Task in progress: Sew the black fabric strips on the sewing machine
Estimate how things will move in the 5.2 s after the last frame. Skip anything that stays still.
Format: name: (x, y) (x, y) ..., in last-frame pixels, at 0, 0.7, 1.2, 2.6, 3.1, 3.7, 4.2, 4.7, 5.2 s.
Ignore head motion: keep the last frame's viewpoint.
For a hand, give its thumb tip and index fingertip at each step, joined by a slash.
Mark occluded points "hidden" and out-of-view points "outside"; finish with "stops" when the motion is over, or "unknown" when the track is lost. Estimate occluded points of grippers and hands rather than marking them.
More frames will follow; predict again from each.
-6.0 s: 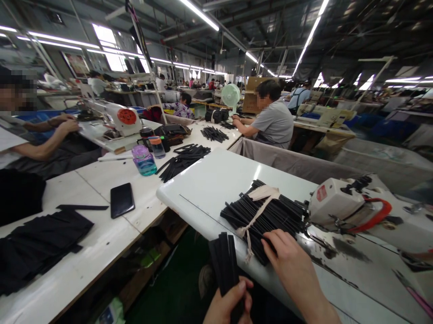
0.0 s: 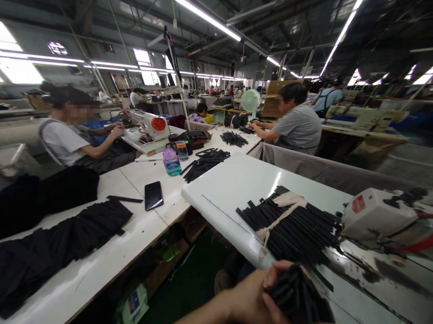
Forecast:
bunch of black fabric strips: (296, 295) (203, 206) (80, 228) hidden hidden hidden hidden hidden hidden
bunch of black fabric strips: hidden hidden hidden (276, 261) (278, 265) (277, 263) (277, 263) (285, 270) (281, 264)
left hand: (289, 308)/(286, 277) (214, 222)/(208, 213) (88, 221)/(53, 226) (281, 255)/(291, 273) (277, 256)/(292, 281) (291, 259)/(294, 276) (291, 262)/(287, 273) (295, 268)/(296, 276) (295, 265)/(296, 277)
right hand: (267, 290)/(273, 269) (223, 226)/(231, 202) (241, 257)/(240, 233) (318, 272)/(315, 260) (305, 264)/(301, 249) (309, 283)/(304, 280) (316, 279)/(316, 269) (320, 260)/(320, 253) (311, 255)/(307, 247)

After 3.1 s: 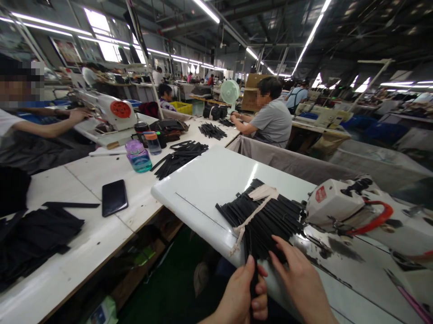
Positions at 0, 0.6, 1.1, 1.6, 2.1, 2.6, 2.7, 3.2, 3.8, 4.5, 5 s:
left hand: (250, 252)/(264, 271) (263, 252)/(265, 267) (263, 255)/(259, 265) (266, 260)/(267, 266) (267, 257)/(267, 267) (269, 261)/(269, 267) (266, 262)/(266, 268) (267, 271)/(262, 281) (263, 262)/(266, 269) (269, 268)/(264, 266) (267, 267)/(268, 263)
right hand: (275, 253)/(272, 239) (278, 272)/(274, 269) (284, 267)/(284, 256) (288, 247)/(287, 240) (281, 244)/(277, 236) (279, 256)/(277, 241) (280, 247)/(274, 237) (273, 254)/(267, 244) (285, 260)/(278, 259) (275, 241)/(272, 236) (282, 263)/(276, 251)

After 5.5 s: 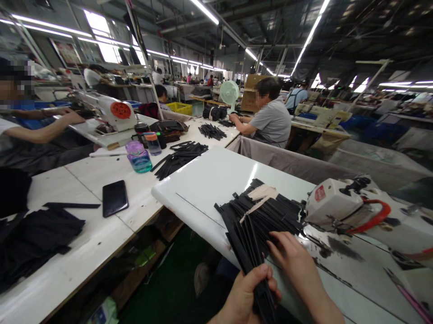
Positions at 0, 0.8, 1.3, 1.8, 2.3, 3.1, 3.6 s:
bunch of black fabric strips: (252, 261) (252, 263) (252, 266) (255, 268) (254, 265) (257, 268) (258, 267)
left hand: (266, 262)/(268, 267) (266, 266)/(269, 271) (266, 271)/(267, 269) (266, 271)/(275, 267) (264, 270)/(272, 271) (268, 269)/(271, 270) (275, 273)/(275, 267)
right hand: (273, 241)/(269, 236) (281, 255)/(279, 251) (282, 247)/(279, 239) (284, 291)/(274, 269) (288, 249)/(284, 241) (286, 255)/(277, 240) (285, 269)/(276, 248)

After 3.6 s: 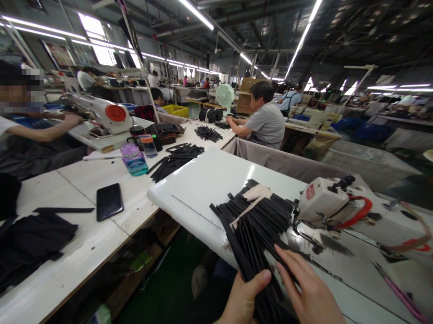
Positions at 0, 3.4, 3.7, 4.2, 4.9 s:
bunch of black fabric strips: (252, 265) (21, 217) (56, 218) (83, 206) hidden
left hand: (268, 270)/(269, 265) (67, 193)/(51, 184) (83, 195)/(50, 195) (246, 256)/(252, 255) (254, 249)/(253, 254)
right hand: (278, 266)/(270, 246) (267, 266)/(262, 240) (257, 239)/(254, 226) (268, 241)/(253, 229) (266, 242)/(252, 226)

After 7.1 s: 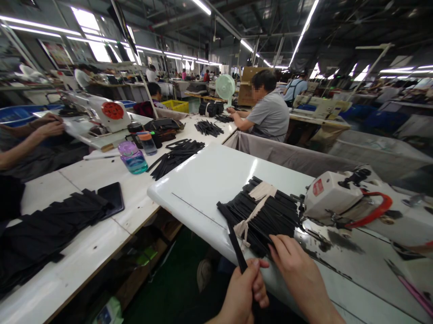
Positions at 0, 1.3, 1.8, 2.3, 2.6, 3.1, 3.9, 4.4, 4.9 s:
bunch of black fabric strips: (242, 261) (244, 254) (248, 259) (263, 271) (263, 270) (259, 261) (258, 269) (260, 273) (266, 271)
left hand: (258, 256)/(266, 265) (259, 251)/(261, 259) (264, 260)/(269, 264) (276, 267)/(281, 268) (275, 262)/(278, 281) (276, 269)/(276, 269) (274, 266)/(270, 267) (275, 265)/(269, 269) (279, 267)/(280, 269)
right hand: (274, 249)/(268, 238) (281, 258)/(278, 248) (306, 282)/(303, 274) (292, 301)/(271, 281) (304, 272)/(307, 259) (281, 253)/(263, 228) (296, 264)/(296, 256) (296, 270)/(288, 257) (293, 293)/(277, 274)

